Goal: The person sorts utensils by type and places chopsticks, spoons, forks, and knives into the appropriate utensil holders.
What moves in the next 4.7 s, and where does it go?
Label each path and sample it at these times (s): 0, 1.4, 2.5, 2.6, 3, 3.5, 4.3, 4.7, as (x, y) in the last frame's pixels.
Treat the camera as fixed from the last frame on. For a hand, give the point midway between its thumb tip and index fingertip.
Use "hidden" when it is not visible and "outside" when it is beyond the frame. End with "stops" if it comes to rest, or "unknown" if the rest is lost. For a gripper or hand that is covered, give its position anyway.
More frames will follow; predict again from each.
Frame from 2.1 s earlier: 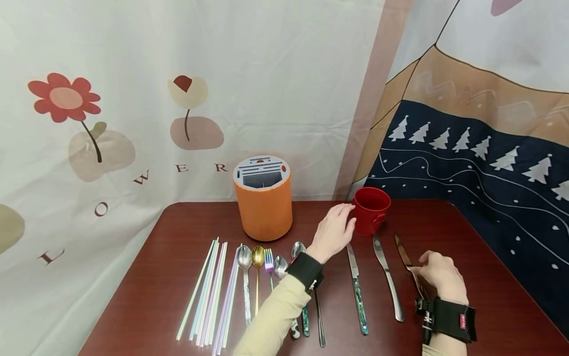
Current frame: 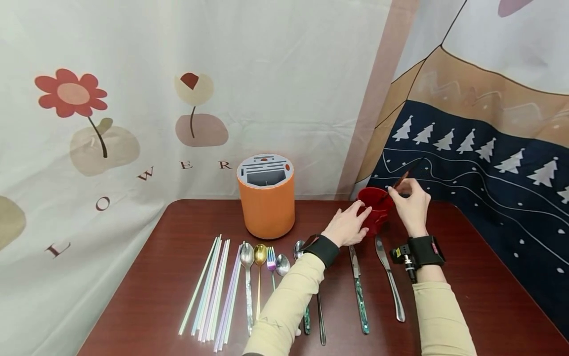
gold table knife: (397, 184) (386, 200) (371, 199) stops
silver table knife: (391, 279) (391, 279) (391, 279) (391, 279) (391, 279) (388, 278) (387, 260) (398, 235)
right hand: (399, 186) (390, 202) (396, 235) (395, 248) (389, 268) (389, 269) (392, 255) (403, 233)

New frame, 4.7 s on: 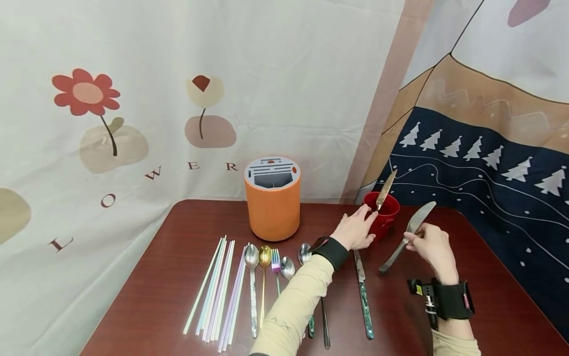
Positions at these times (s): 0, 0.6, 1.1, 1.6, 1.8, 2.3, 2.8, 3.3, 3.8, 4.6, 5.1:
silver table knife: (406, 239) (436, 195) (430, 191) (412, 196) (406, 201) (396, 206) stops
right hand: (412, 238) (442, 192) (435, 189) (417, 195) (412, 198) (403, 202) (404, 205) (409, 205) (394, 231) (365, 281) (362, 286)

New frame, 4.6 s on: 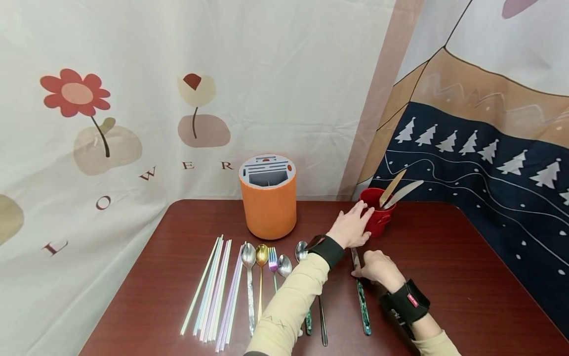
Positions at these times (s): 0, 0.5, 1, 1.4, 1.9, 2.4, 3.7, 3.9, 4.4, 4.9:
green-handled knife: (360, 287) (361, 286) (368, 281) (376, 279) (388, 263) (395, 237) (432, 210) (430, 211) (414, 200) (402, 199)
right hand: (362, 278) (359, 283) (369, 276) (378, 275) (395, 264) (397, 240) (430, 213) (427, 212) (413, 202) (404, 199)

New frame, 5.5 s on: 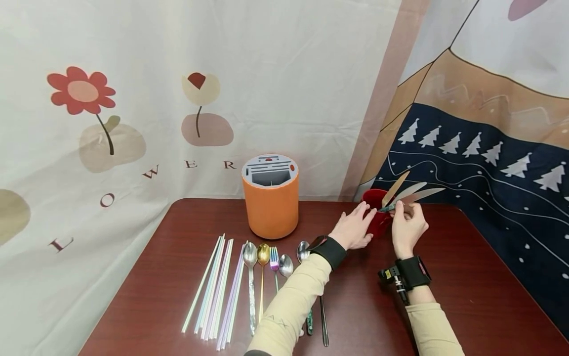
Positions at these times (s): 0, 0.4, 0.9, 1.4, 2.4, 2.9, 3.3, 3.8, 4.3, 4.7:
long black spoon: (322, 300) (322, 300) (322, 300) (322, 300) (322, 300) (322, 300) (322, 300) (323, 296) (325, 280) (319, 224)
right hand: (403, 202) (403, 203) (399, 207) (400, 208) (387, 213) (344, 236) (324, 278) (324, 285) (327, 266) (327, 212)

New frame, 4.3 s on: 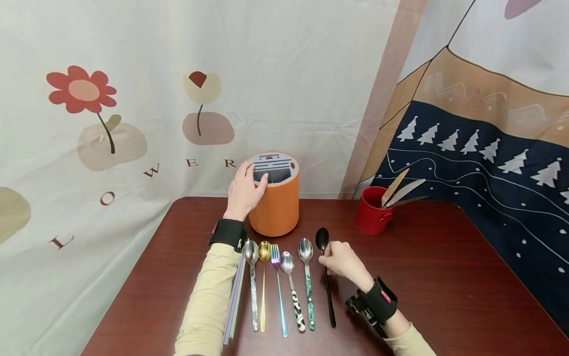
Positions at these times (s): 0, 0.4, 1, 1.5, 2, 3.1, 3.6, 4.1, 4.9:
long black spoon: (326, 276) (320, 221) (328, 153) (301, 163) (291, 176) (286, 175) stops
right hand: (328, 263) (327, 209) (332, 149) (308, 156) (296, 167) (293, 172) (304, 173) (314, 214) (308, 279)

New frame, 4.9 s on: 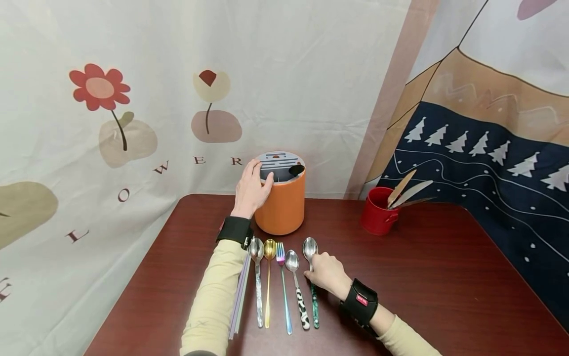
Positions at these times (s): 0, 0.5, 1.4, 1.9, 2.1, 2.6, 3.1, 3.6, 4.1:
green-handled spoon: (313, 284) (313, 284) (313, 281) (313, 276) (314, 274) (313, 261) (309, 246) (313, 231) (320, 204)
right hand: (313, 277) (313, 279) (313, 278) (316, 273) (317, 267) (313, 255) (311, 240) (315, 229) (321, 203)

